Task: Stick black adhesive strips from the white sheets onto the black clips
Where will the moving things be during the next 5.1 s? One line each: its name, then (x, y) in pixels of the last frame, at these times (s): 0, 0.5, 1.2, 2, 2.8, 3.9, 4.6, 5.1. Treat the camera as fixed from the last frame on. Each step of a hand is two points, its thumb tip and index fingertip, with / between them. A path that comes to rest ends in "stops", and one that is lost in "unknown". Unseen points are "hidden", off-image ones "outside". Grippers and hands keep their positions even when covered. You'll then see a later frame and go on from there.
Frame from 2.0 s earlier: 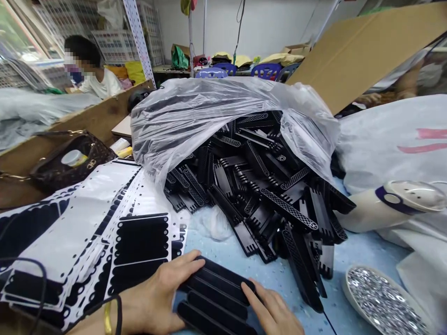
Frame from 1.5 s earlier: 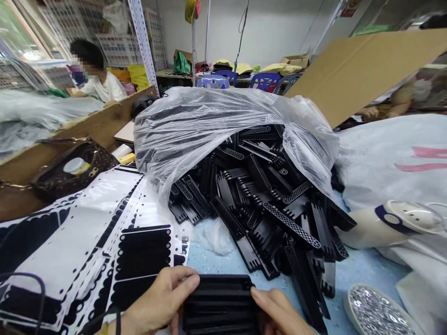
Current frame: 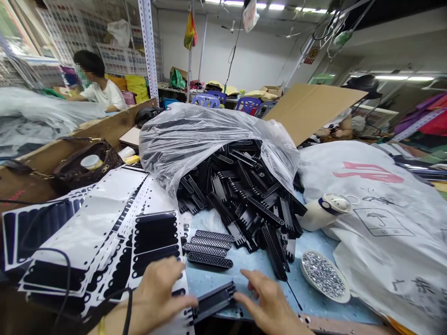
row of black patterned clips: (209, 246) (209, 246) (209, 246) (214, 252) (219, 263) (213, 256) stops
small bunch of black clips: (214, 301) (215, 280) (215, 286) (213, 267) hidden hidden hidden hidden
white sheet of black adhesive strips: (158, 258) (158, 258) (158, 258) (158, 258) (158, 258) (157, 280) (159, 271) (153, 273)
black adhesive strip: (166, 304) (166, 304) (166, 304) (166, 304) hidden (143, 316) (175, 302) (186, 307)
left hand: (194, 292)/(186, 277) (186, 291)/(193, 290) (199, 274)/(193, 274) (185, 245)/(199, 238) (223, 294)/(219, 241) (127, 320)/(129, 324) (125, 298)/(124, 308) (136, 290)/(137, 279)
right hand: (234, 291)/(233, 269) (234, 291)/(236, 284) (233, 282)/(227, 285) (236, 242)/(229, 236) (214, 225)/(213, 227) (159, 324)/(159, 311) (198, 284)/(196, 278) unknown

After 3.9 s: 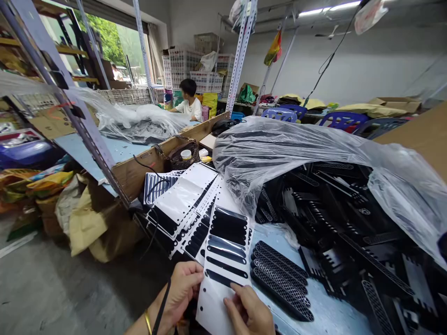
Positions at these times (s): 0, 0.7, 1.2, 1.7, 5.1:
white sheet of black adhesive strips: (226, 263) (220, 259) (218, 257) (217, 253) (217, 253)
black adhesive strip: (223, 280) (257, 287) (266, 294) (276, 303) (275, 302)
left hand: (210, 276)/(205, 282) (200, 262)/(197, 269) (217, 258)/(215, 251) (263, 278)/(249, 287) (252, 282)/(256, 281)
right hand: (225, 300)/(223, 291) (272, 287)/(264, 282) unknown

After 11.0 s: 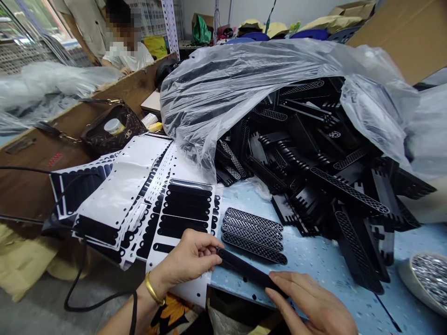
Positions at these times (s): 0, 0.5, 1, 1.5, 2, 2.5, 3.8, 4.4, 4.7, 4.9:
left hand: (220, 260)/(227, 254) (220, 260)/(227, 254) (221, 260)/(227, 253) (224, 256)/(225, 255) (227, 252)/(221, 256) (229, 252)/(223, 259) (226, 253)/(220, 264) (228, 254)/(220, 263) (225, 252)/(224, 263) (224, 251)/(226, 264)
right hand: (275, 287)/(266, 279) (276, 287)/(267, 279) (278, 286)/(266, 280) (280, 284)/(266, 281) (281, 285)/(266, 282) (278, 284)/(266, 279) (281, 291)/(269, 284) (288, 300)/(275, 283) (307, 309)/(298, 295) (347, 324)/(335, 326)

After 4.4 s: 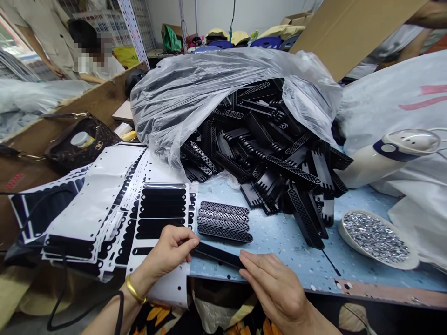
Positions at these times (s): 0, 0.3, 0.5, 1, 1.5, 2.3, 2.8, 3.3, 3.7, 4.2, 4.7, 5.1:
thin black pick tool: (332, 263) (332, 263) (332, 263) (331, 259) (286, 300) (261, 278) (258, 275) (255, 273) (255, 270) (254, 273) (252, 271) (251, 270)
left hand: (202, 241)/(197, 252) (199, 240)/(200, 252) (197, 239)/(201, 252) (239, 271)/(234, 272) (243, 268)/(238, 274) stops
right hand: (250, 268)/(237, 256) (264, 272)/(256, 261) (293, 275)/(287, 280) (332, 254)/(329, 261) (301, 308)/(290, 303) (269, 277)/(260, 288) (267, 275)/(256, 286) (261, 275)/(252, 278) (258, 274)/(250, 271) (263, 279)/(250, 276) (260, 279)/(253, 293) (260, 278)/(248, 273)

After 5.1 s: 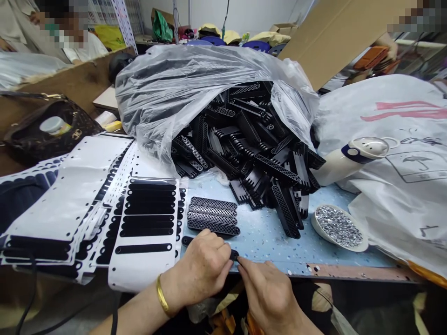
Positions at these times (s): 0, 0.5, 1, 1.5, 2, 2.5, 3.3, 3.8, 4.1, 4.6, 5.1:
thin black pick tool: (239, 260) (240, 262) (251, 260) (307, 245) stops
left hand: (228, 257)/(225, 266) (232, 257)/(229, 264) (230, 256)/(229, 267) (230, 255)/(234, 263) (229, 256)/(227, 267) (199, 248)/(206, 253) (194, 246)/(200, 247) stops
right hand: (247, 267)/(236, 262) (248, 265)/(238, 267) (265, 269)/(255, 261) (315, 249)/(312, 237) (240, 253)/(242, 272) (231, 247)/(240, 264) (235, 250)/(241, 267) (234, 249)/(242, 268) (236, 248)/(244, 270) (237, 248)/(244, 270) (239, 247)/(244, 268)

